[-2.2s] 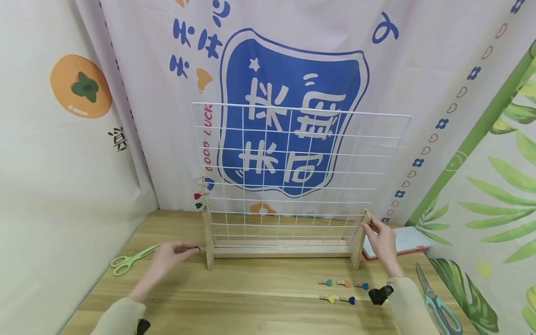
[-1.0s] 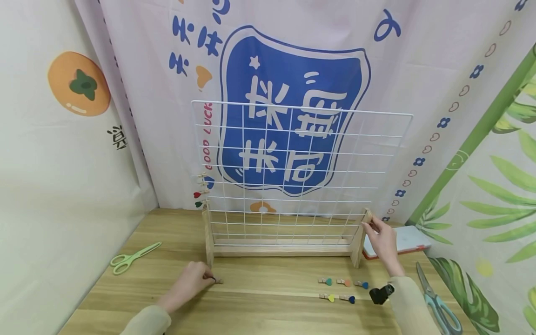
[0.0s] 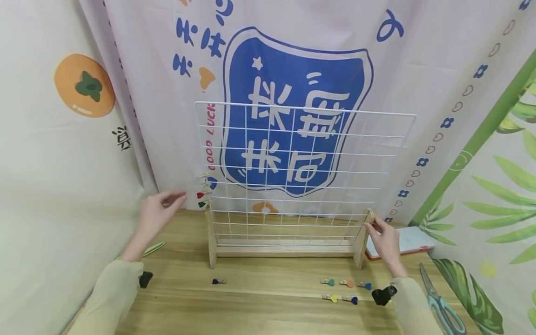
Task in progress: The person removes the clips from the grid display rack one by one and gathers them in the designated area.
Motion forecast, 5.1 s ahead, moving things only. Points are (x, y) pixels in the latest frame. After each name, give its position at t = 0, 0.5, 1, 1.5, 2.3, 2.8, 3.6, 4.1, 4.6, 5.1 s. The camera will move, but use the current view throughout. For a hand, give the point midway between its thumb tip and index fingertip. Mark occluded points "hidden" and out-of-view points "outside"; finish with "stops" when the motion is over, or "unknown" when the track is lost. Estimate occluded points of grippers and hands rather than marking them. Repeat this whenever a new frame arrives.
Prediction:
wooden clip with grey heart: (203, 176) (203, 176) (199, 175) (183, 183) (209, 265) (215, 288) (220, 292) stops
left hand: (180, 196) (190, 179) (186, 177) (171, 187) (198, 264) (208, 287) (208, 293) (192, 238) (186, 191) (192, 185)

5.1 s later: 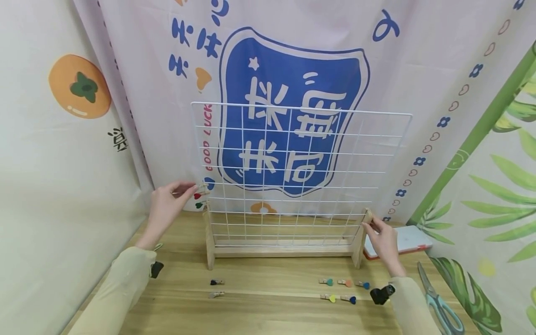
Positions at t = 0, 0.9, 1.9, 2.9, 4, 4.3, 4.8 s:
wooden clip with pale lilac heart: (199, 185) (187, 191) (207, 269) (217, 307) stops
left hand: (189, 186) (176, 193) (197, 269) (208, 304) (184, 200) (190, 195) (190, 193)

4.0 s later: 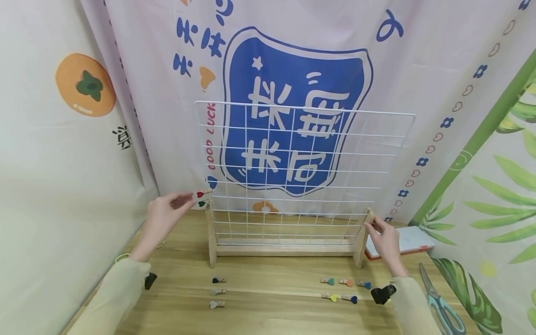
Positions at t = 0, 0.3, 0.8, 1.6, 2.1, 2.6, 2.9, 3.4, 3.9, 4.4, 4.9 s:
wooden clip with red heart: (204, 194) (204, 193) (204, 192) (193, 210) (213, 275) (216, 309) (216, 314) stops
left hand: (188, 198) (194, 193) (193, 192) (183, 213) (202, 276) (208, 307) (209, 313) (206, 310) (187, 240) (191, 204) (194, 201)

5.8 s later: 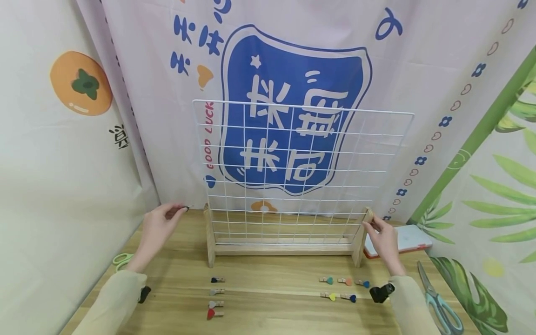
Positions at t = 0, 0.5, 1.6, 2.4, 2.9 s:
wooden clip with dark green heart: (188, 207) (197, 248) (214, 324) stops
left hand: (178, 208) (184, 250) (206, 323) (203, 328) (203, 329)

